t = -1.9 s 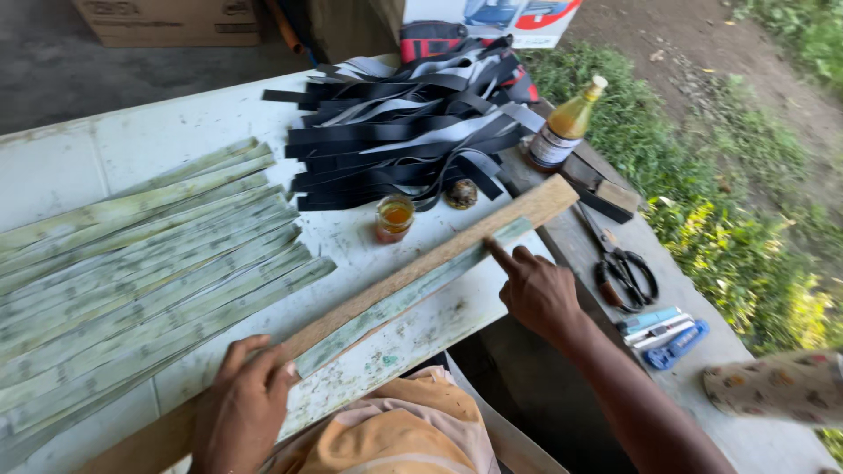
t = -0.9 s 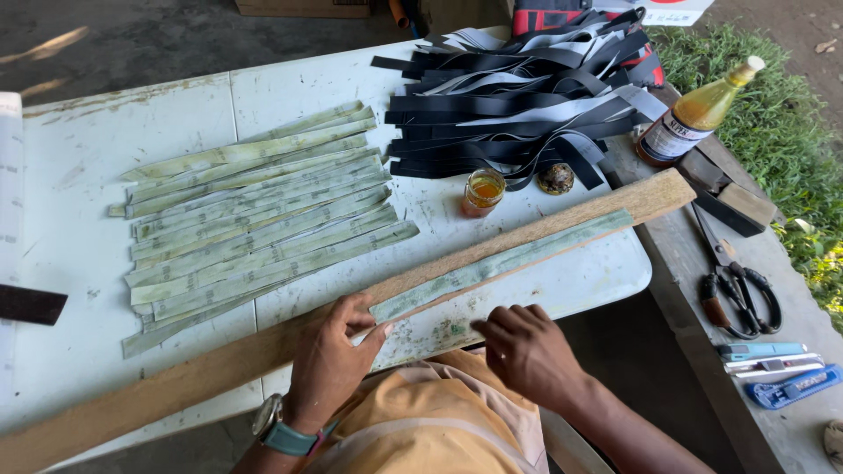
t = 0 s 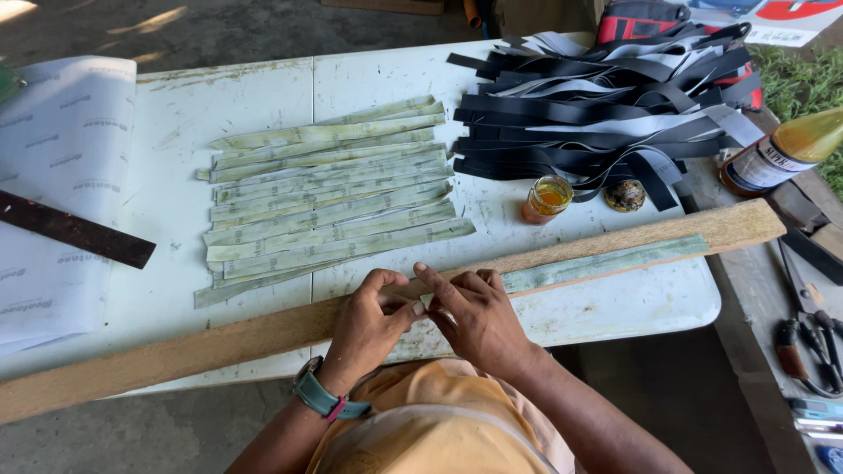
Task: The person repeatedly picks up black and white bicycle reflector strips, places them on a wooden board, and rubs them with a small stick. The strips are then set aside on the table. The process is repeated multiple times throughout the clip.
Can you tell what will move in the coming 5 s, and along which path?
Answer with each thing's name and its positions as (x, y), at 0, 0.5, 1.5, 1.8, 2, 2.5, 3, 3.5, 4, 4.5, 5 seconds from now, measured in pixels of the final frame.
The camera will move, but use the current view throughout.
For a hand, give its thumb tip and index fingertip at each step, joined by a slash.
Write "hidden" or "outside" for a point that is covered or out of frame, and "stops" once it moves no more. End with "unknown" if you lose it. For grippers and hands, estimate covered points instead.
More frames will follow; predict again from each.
pale green glue-coated strip: (566, 271) (586, 267) (328, 131) (313, 155) (322, 155) (317, 154) (317, 154) hidden hidden hidden hidden
black and white reflector strip: hidden hidden hidden hidden hidden hidden (531, 116) outside (653, 177) (590, 248) (595, 244)
left hand: (421, 306)/(406, 283) (457, 301)/(442, 270) (201, 147)/(202, 139) (200, 172)/(202, 168) (201, 177)/(205, 172) (198, 182)/(193, 167) (208, 145)/(202, 151) (636, 49)/outside (483, 241)/(483, 228) (459, 272)/(453, 256) (466, 278)/(458, 265)
right hand: (432, 316)/(423, 263) (465, 320)/(456, 240) (459, 118)/(448, 81) (417, 140)/(419, 106) (458, 113)/(455, 83) (493, 141)/(498, 89) (518, 120)/(527, 83) outside outside (757, 214)/(792, 183) (760, 207)/(800, 176)

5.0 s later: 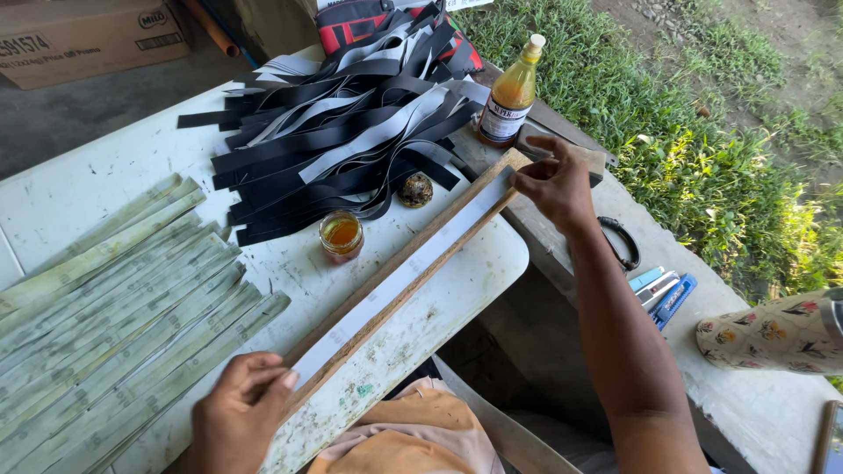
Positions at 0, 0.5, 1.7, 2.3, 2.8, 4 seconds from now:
black and white reflector strip: (404, 274) (385, 294) (396, 302) (394, 296) (390, 298) (385, 304)
left hand: (296, 376)/(283, 364) (284, 379)/(277, 379) (285, 390)/(270, 376) (281, 392)/(268, 386) (283, 385)/(266, 372) (284, 385)/(268, 372)
right hand: (514, 179)/(528, 142) (482, 190)/(471, 153) (537, 260)/(515, 185) (506, 285)/(479, 211) (433, 367)/(402, 287) (350, 450)/(311, 378)

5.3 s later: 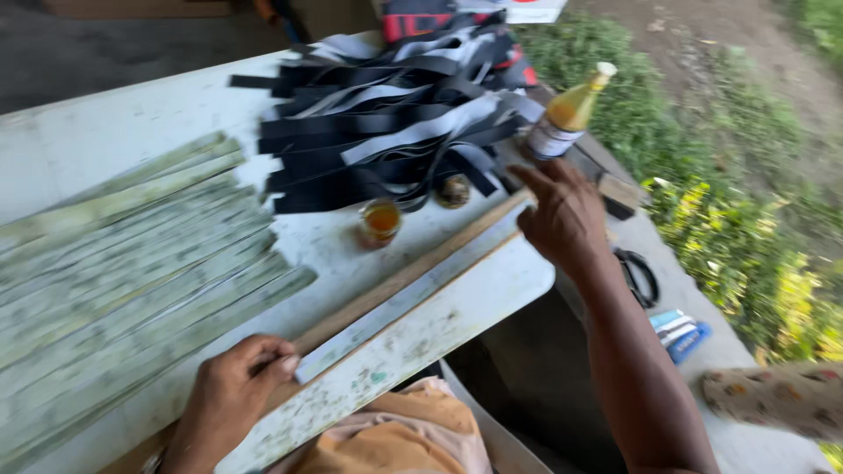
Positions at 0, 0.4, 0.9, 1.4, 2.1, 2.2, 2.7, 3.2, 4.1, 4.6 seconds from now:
black and white reflector strip: (415, 292) (413, 289) (415, 289) (415, 289) (427, 285) (426, 283) (436, 276) (425, 278) (418, 281) (417, 289)
left hand: (293, 359)/(291, 355) (303, 362)/(298, 358) (299, 361)/(288, 350) (292, 367)/(281, 353) (309, 361)/(284, 345) (307, 360)/(283, 344) (291, 360)/(277, 344) (302, 372)/(302, 356) (309, 387)/(305, 370) (291, 386)/(296, 375)
right hand: (520, 209)/(495, 170) (415, 219)/(383, 216) (510, 258)/(484, 201) (533, 264)/(521, 201) (430, 386)/(397, 294) (418, 398)/(383, 310) (396, 394)/(359, 312) (477, 311)/(447, 256) (510, 272)/(489, 219) (544, 260)/(538, 206)

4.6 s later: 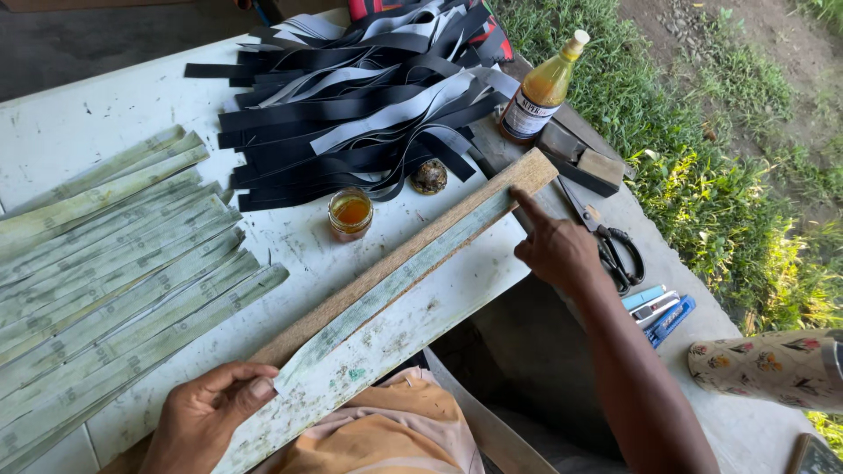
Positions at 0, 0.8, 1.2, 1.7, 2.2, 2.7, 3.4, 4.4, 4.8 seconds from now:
black and white reflector strip: (395, 283) (421, 257) (421, 261) (419, 260) (346, 243) (124, 162) (67, 179) (93, 163) (93, 163)
black and white reflector strip: hidden hidden hidden hidden hidden hidden hidden (381, 46) (427, 196)
left hand: (267, 387)/(273, 374) (274, 355)/(263, 331) (275, 354)/(267, 333) (271, 360)/(258, 336) (143, 311)/(127, 278) outside outside outside/(382, 38) (352, 253)/(353, 217)
right hand: (526, 248)/(519, 193) (355, 386)/(313, 338) (330, 420)/(285, 366) (414, 347)/(380, 302) (395, 279)/(343, 208) (271, 145)/(232, 88) (236, 110)/(203, 57) (423, 36)/outside (549, 115)/outside

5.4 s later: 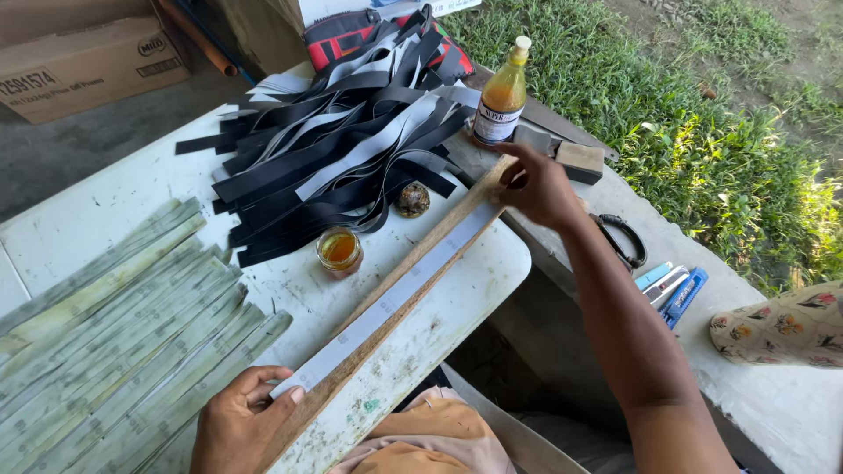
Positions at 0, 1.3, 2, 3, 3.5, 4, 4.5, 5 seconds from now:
black and white reflector strip: (391, 300) (393, 314) (388, 316) (391, 314) (382, 318) (387, 318) (386, 325) (374, 331)
left hand: (300, 391)/(287, 379) (283, 415)/(284, 404) (285, 420)/(271, 419) (283, 411)/(269, 395) (285, 403)/(269, 391) (280, 411)/(266, 396) (282, 417)/(272, 413) (279, 416)/(277, 401)
right hand: (495, 195)/(498, 144) (511, 262)/(479, 177) (505, 293)/(478, 219) (398, 440)/(362, 353) (356, 459)/(299, 412) (447, 346)/(403, 308) (517, 245)/(492, 206) (392, 255)/(350, 249)

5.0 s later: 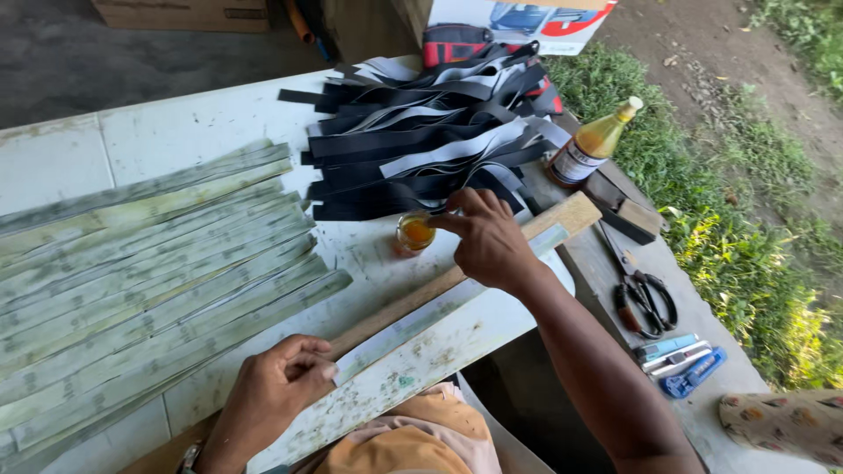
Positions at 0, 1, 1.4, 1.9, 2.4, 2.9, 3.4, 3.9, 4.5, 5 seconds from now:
black and white reflector strip: (435, 309) (446, 299) (446, 298) (446, 295) (451, 296) (442, 303) (445, 301) (454, 297) (460, 296) (453, 294)
left hand: (330, 365)/(325, 351) (333, 370)/(317, 348) (322, 367)/(308, 361) (327, 357)/(315, 351) (334, 358)/(320, 342) (332, 354)/(324, 342) (331, 357)/(316, 342) (335, 359)/(318, 336) (324, 340)/(313, 329) (325, 350)/(312, 336)
right hand: (473, 244)/(435, 227) (577, 282)/(562, 220) (546, 312)/(533, 243) (508, 328)/(504, 250) (459, 374)/(433, 293) (443, 254)/(430, 231) (480, 270)/(472, 224) (481, 370)/(470, 282) (394, 427)/(363, 339) (503, 338)/(476, 278)

